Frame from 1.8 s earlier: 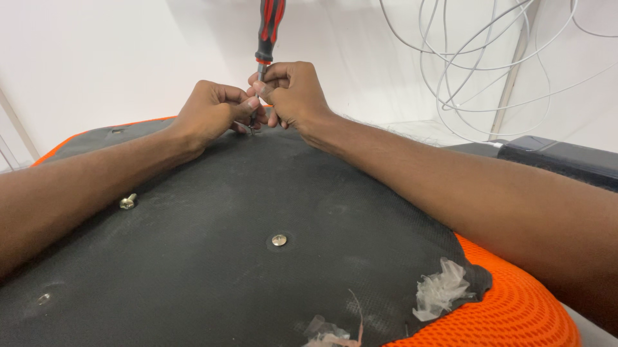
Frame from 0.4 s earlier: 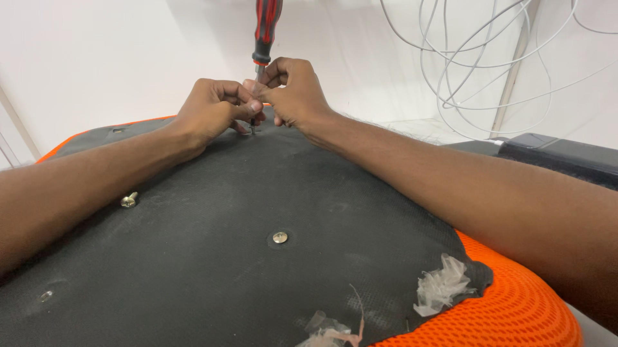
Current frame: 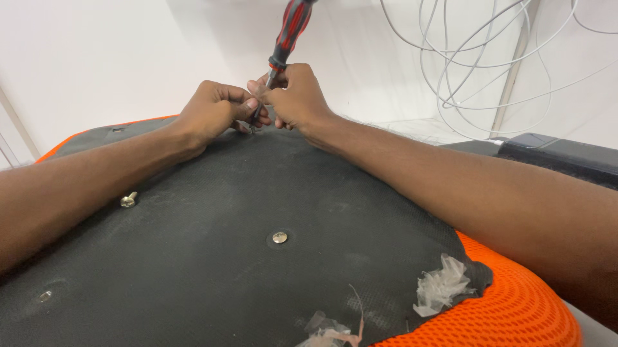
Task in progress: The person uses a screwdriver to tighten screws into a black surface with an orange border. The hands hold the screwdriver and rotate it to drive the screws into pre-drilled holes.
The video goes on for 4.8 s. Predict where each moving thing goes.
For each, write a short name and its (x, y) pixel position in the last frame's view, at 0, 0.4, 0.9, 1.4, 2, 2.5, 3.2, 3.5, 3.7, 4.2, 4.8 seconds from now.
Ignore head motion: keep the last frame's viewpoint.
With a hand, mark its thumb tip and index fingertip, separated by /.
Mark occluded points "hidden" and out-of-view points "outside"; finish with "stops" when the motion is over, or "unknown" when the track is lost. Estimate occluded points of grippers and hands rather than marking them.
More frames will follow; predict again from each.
red and black screwdriver: (279, 57) (274, 56) (250, 50) (259, 55) (261, 52) (261, 53) (267, 55) (264, 54) (265, 54) (259, 54) (267, 56)
left hand: (256, 101)/(266, 114) (261, 111)/(258, 102) (255, 102)/(259, 110) (264, 108)/(256, 112) (259, 104)/(263, 108) (261, 106)/(258, 111) (263, 109)/(258, 110) (258, 102)/(261, 113) (257, 99)/(265, 111) (257, 102)/(268, 118) (263, 104)/(261, 113)
right hand: (251, 85)/(258, 92) (242, 87)/(266, 103) (252, 80)/(250, 82) (247, 81)/(258, 82) (255, 80)/(253, 79) (250, 80)/(258, 82) (251, 83)/(264, 87) (254, 83)/(254, 86) (257, 86)/(257, 82) (252, 82)/(261, 84) (254, 83)/(265, 83)

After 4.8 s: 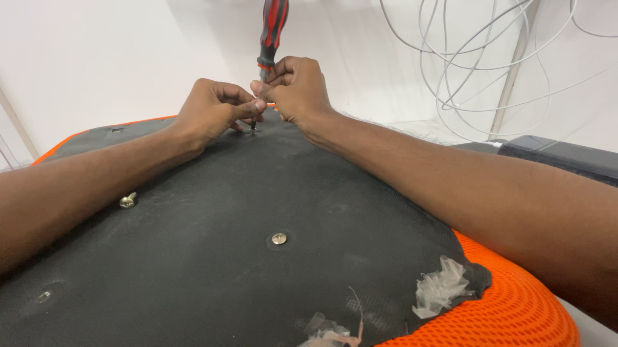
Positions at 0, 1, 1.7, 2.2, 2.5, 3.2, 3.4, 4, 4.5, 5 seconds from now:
right hand: (254, 83)/(264, 83) (249, 80)/(256, 82) (251, 80)/(263, 81) (256, 81)/(254, 78) (257, 86)/(263, 86) (255, 86)/(251, 81) (257, 89)/(259, 84) (254, 85)/(261, 90) (259, 88)/(258, 88) (256, 86)/(256, 86)

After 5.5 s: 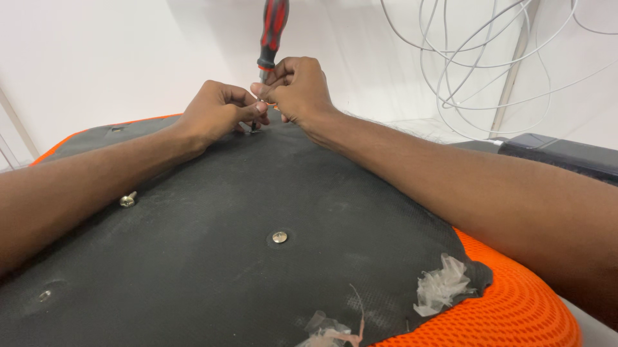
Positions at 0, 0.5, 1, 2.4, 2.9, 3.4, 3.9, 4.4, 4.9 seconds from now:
red and black screwdriver: (267, 57) (265, 56) (276, 59) (278, 64) (272, 62) (273, 60) (258, 60) (263, 62) (264, 63)
left hand: (264, 106)/(264, 118) (259, 103)/(268, 118) (266, 110)/(263, 118) (251, 103)/(261, 116) (244, 89)/(252, 104) (249, 99)/(256, 107) (258, 110)/(258, 110) (262, 109)/(261, 109) (259, 113)/(260, 115)
right hand: (255, 84)/(264, 83) (250, 84)/(260, 89) (254, 86)/(269, 92) (257, 70)/(265, 91) (253, 74)/(263, 90) (256, 74)/(264, 91) (239, 81)/(259, 84) (255, 87)/(260, 81) (247, 86)/(249, 93)

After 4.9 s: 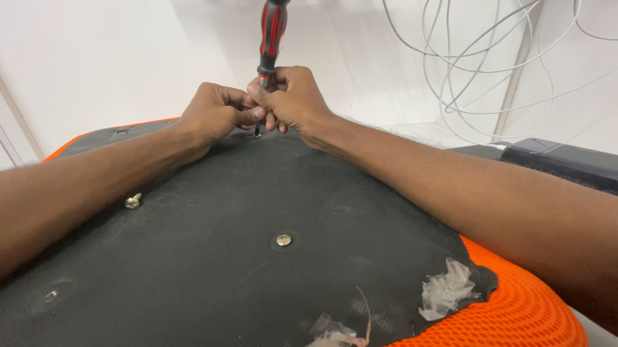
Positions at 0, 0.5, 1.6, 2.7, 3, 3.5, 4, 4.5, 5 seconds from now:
right hand: (250, 87)/(251, 94) (258, 93)/(258, 96) (260, 97)/(262, 96) (255, 95)/(267, 98) (255, 93)/(257, 94) (255, 95)/(253, 94) (258, 94)/(262, 96) (253, 85)/(259, 92) (255, 90)/(268, 98)

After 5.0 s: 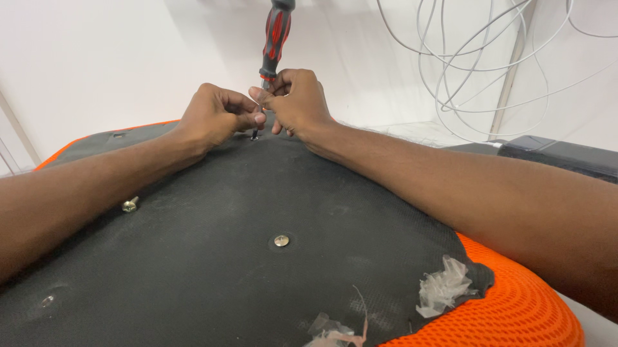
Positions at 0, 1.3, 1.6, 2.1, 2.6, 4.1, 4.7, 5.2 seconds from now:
left hand: (261, 119)/(261, 117) (259, 125)/(260, 123) (264, 123)/(260, 127) (260, 126)/(261, 126) (263, 129)/(259, 127) (264, 125)/(260, 127) (263, 128)/(264, 130) (274, 128)/(273, 127)
right hand: (252, 91)/(265, 99) (262, 89)/(259, 81) (260, 90)/(269, 89) (261, 94)/(259, 87) (249, 98)/(269, 95) (261, 95)/(271, 99) (259, 96)/(256, 90) (250, 95)/(260, 92)

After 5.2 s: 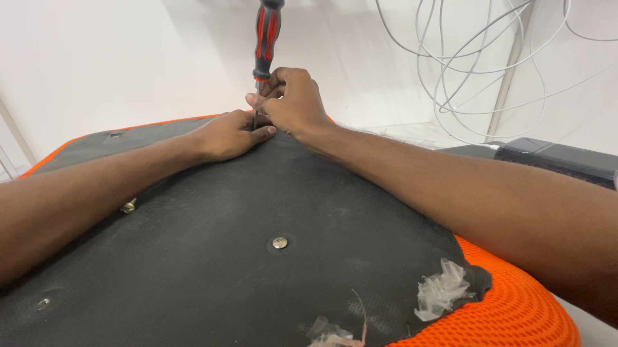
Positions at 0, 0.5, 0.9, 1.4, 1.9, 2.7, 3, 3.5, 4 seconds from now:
left hand: (274, 128)/(272, 127) (272, 126)/(266, 128) (270, 126)/(267, 130) (268, 126)/(255, 141) (265, 128)/(261, 132) (269, 127)/(253, 141) (269, 128)/(258, 137) (265, 129)/(254, 138) (265, 129)/(260, 132)
right hand: (249, 95)/(259, 92) (246, 96)/(254, 92) (244, 99)/(261, 94) (249, 93)/(252, 98) (248, 90)/(261, 100) (251, 99)/(255, 99) (248, 99)/(263, 101) (249, 101)/(250, 102) (249, 98)/(267, 105)

